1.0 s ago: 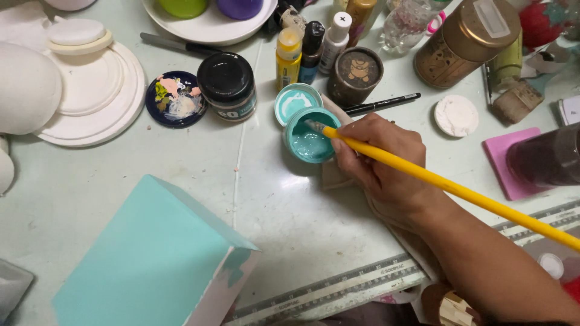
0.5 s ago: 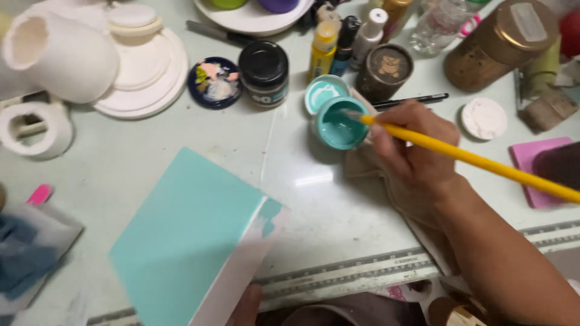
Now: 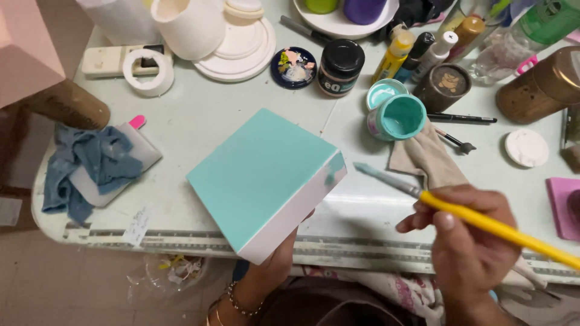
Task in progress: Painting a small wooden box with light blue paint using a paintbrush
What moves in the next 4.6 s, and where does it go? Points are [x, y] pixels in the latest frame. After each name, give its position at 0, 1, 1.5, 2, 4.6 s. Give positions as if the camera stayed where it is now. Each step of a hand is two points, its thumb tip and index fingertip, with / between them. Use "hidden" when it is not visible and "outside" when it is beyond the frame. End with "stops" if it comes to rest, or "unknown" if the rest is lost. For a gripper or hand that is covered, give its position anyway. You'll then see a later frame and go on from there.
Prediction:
yellow-handled paintbrush: [476, 218] outside [466, 270] [455, 273] [528, 142]
right hand: [444, 209]/[448, 193] [327, 303]/[322, 288] [396, 218]/[398, 207] [391, 224]/[392, 213] [421, 119]/[420, 113]

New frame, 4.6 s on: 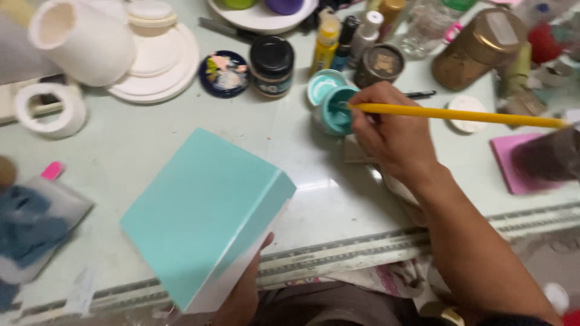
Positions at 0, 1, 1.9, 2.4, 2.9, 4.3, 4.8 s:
yellow-handled paintbrush: [458, 115] [296, 318] [398, 231] [374, 283] [317, 282] [474, 82] [452, 76]
right hand: [355, 109]/[353, 102] [291, 306]/[285, 291] [348, 211]/[354, 205] [314, 259]/[313, 248] [304, 270]/[302, 266] [356, 91]/[370, 102] [347, 88]/[363, 93]

